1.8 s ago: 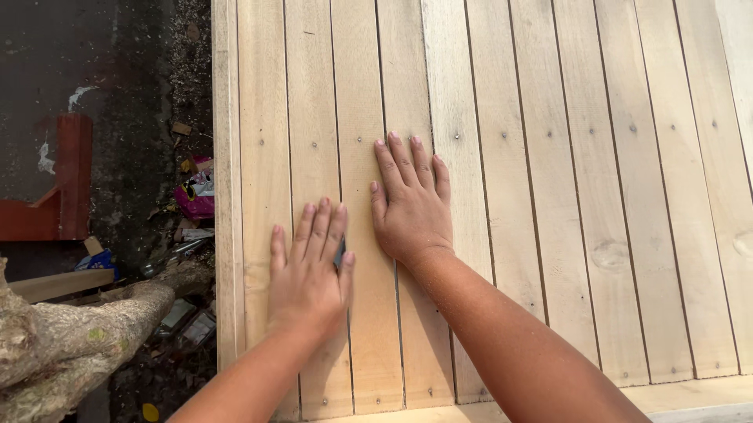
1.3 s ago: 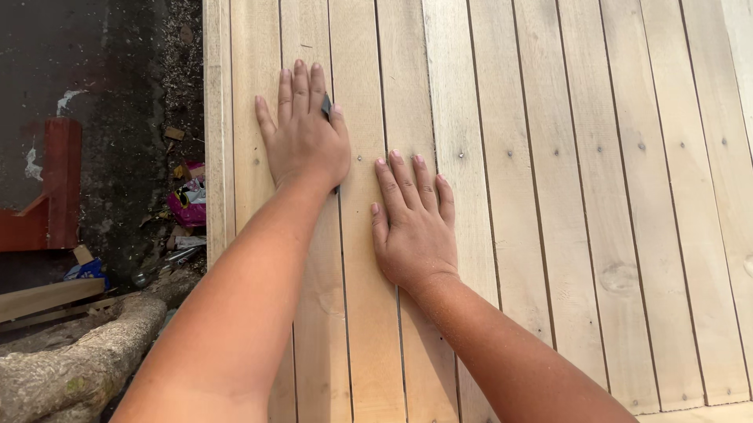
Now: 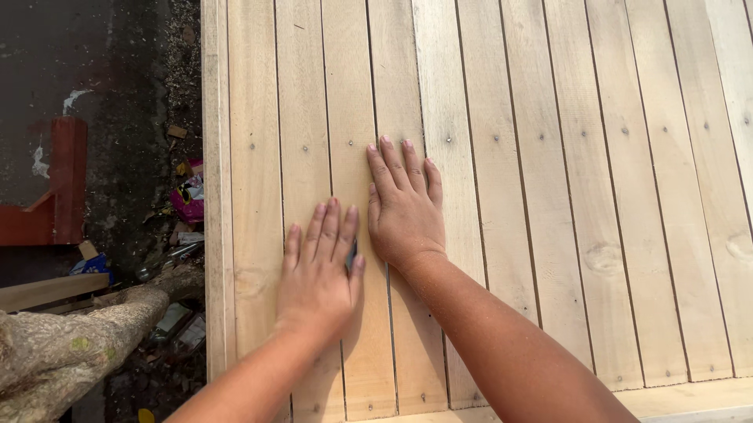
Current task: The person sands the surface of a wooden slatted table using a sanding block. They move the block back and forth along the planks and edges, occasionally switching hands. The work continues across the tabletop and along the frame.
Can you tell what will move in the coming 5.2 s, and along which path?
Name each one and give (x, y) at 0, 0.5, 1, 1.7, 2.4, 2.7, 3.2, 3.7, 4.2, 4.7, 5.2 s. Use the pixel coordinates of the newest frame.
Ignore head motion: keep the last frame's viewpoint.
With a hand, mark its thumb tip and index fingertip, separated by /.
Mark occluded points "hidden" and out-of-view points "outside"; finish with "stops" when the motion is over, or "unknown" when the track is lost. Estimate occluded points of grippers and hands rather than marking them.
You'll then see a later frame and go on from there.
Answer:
folded sandpaper piece, dark grit with tan backing: (346, 258) (335, 108) (363, 244) (370, 315) (351, 359) (277, 251) (287, 176) (283, 186) (269, 186) (270, 178) (283, 183)
left hand: (366, 251)/(353, 195) (352, 99)/(335, 47) (378, 230)/(365, 184) (188, 342)/(174, 337) (191, 350)/(201, 360) (186, 353)/(197, 360) (190, 350)/(199, 356) (194, 352)/(204, 358) (197, 355)/(207, 362) (215, 351)/(224, 354) (229, 345)/(236, 339)
right hand: (374, 187)/(372, 144) (378, 187)/(389, 141) (376, 181)/(380, 140) (397, 311)/(343, 317) (388, 352)/(332, 376) (309, 273)/(262, 266) (306, 215)/(260, 199) (308, 210)/(256, 195) (277, 211)/(239, 169) (278, 211)/(237, 168) (295, 218)/(257, 178)

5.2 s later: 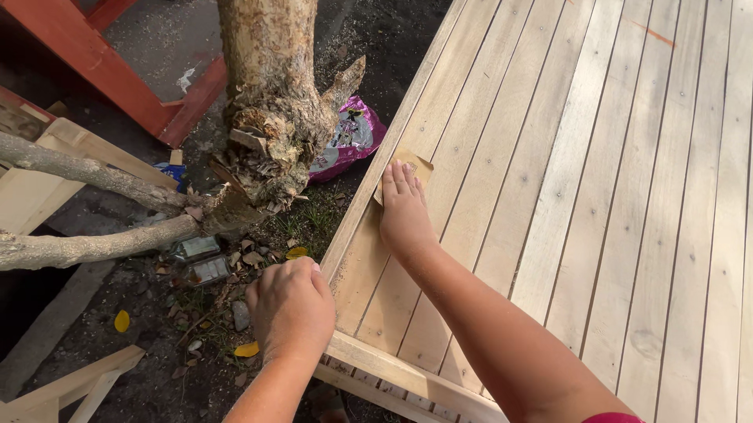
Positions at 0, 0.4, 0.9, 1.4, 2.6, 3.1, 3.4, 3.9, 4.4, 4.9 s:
folded sandpaper piece, dark grit with tan backing: (404, 177) (419, 178) (414, 184) (388, 223) (435, 219) (428, 194) (400, 247) (358, 257) (401, 273) (442, 323)
left hand: (315, 266)/(312, 269) (318, 267)/(317, 273) (314, 268)/(313, 270) (304, 269)/(301, 271) (314, 265)/(293, 272) (314, 263)/(295, 286) (314, 263)/(296, 287) (315, 263)/(294, 288) (388, 299)/(389, 287) (436, 344)/(457, 316)
right hand: (396, 207)/(387, 165) (408, 210)/(394, 175) (405, 210)/(393, 177) (385, 253)/(366, 221) (427, 254)/(418, 209) (416, 234)/(406, 192) (400, 283)/(382, 248) (362, 295)/(339, 269) (412, 299)/(412, 289) (520, 245)/(541, 217)

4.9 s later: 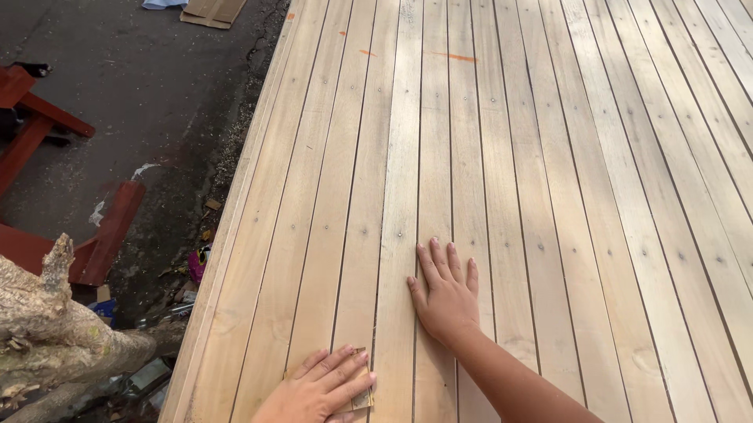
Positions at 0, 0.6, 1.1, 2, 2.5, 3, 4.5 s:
folded sandpaper piece, dark grit with tan backing: (356, 385) (381, 207) (375, 228) (355, 140) (299, 352) (319, 146) (260, 139)
left hand: (356, 410)/(370, 372) (388, 208)/(399, 184) (384, 232)/(384, 202) (366, 136)/(363, 113) (309, 346)/(318, 313) (329, 143)/(325, 119) (272, 132)/(250, 123)
right hand: (411, 278)/(423, 243) (400, 241)/(416, 210) (403, 242)/(417, 212) (400, 244)/(416, 212) (398, 241)/(413, 208) (403, 242)/(418, 209) (357, 249)/(368, 212)

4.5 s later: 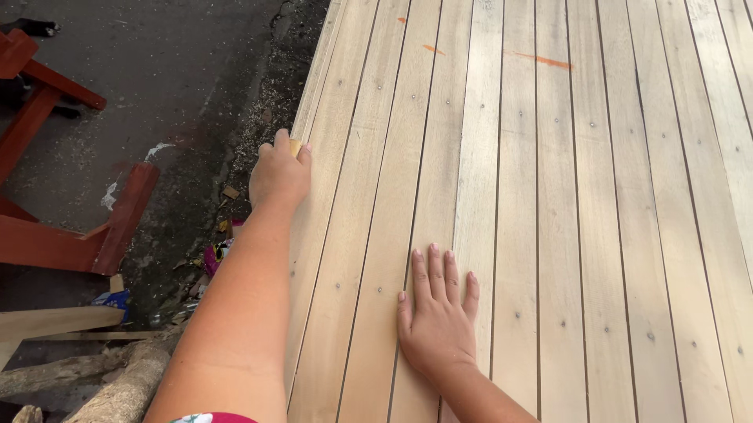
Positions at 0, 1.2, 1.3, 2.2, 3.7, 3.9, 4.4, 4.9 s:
folded sandpaper piece, dark grit with tan backing: (293, 149) (242, 350) (258, 294) (252, 340) outside outside (231, 404) outside
left hand: (308, 143)/(281, 128) (257, 348)/(232, 326) (273, 286)/(249, 274) (269, 333)/(242, 314) outside outside outside/(196, 406) outside
right hand: (404, 294)/(420, 250) (390, 282)/(417, 239) (390, 286)/(418, 242) (389, 280)/(417, 237) outside outside (243, 419)/(243, 385) outside

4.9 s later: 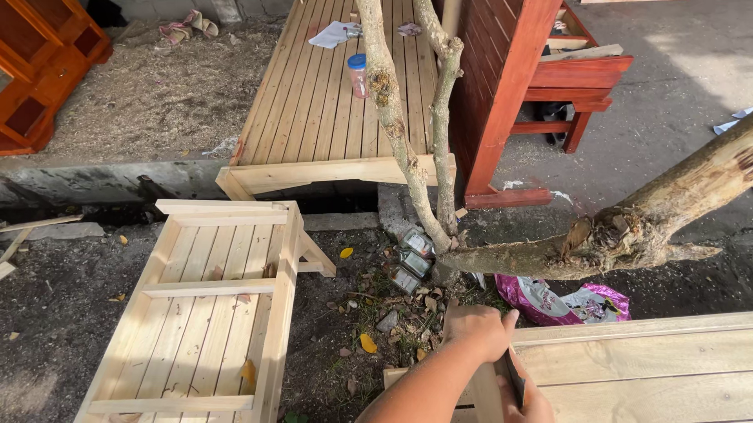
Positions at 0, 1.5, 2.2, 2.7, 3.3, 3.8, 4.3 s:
folded sandpaper piece, dark grit with tan backing: (513, 376) (507, 422) (498, 369) (500, 377) (497, 354) (488, 356) (493, 348)
left hand: (516, 311)/(486, 325) (488, 297)/(474, 315) (485, 299)/(473, 316) (492, 297)/(479, 314) (487, 304)/(472, 321) stops
right hand: (496, 364)/(501, 331) (498, 410)/(484, 381) (494, 388)/(486, 368) (489, 392)/(485, 373) (489, 376)/(486, 377) (484, 385)/(480, 383) (489, 378)/(485, 356)

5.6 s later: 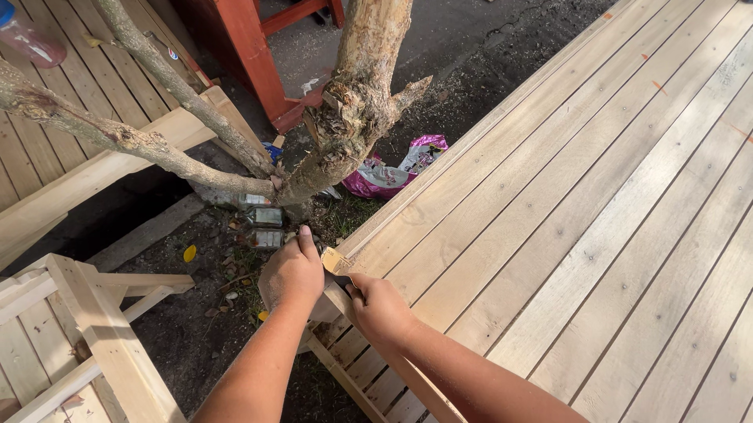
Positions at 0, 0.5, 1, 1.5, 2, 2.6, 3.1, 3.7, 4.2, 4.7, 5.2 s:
folded sandpaper piece, dark grit with tan backing: (337, 268) (336, 263) (351, 289) (331, 269) (332, 276) (340, 286) (389, 300) (369, 299) (399, 335) (458, 394) outside
left hand: (306, 228)/(310, 251) (306, 230)/(308, 250) (305, 228)/(309, 248) (302, 230)/(304, 246) (304, 230)/(304, 246) (306, 226)/(308, 246) (376, 301)/(374, 292) (363, 305)/(345, 300) (393, 336)/(380, 332) (457, 398)/(438, 390) outside
right hand: (352, 291)/(345, 290) (349, 292)/(333, 272) (364, 317)/(359, 314) (341, 302)/(328, 265) (339, 303)/(331, 274) (360, 311)/(345, 293) (387, 301)/(394, 291) (372, 358)/(381, 328) (403, 388)/(416, 375) outside outside

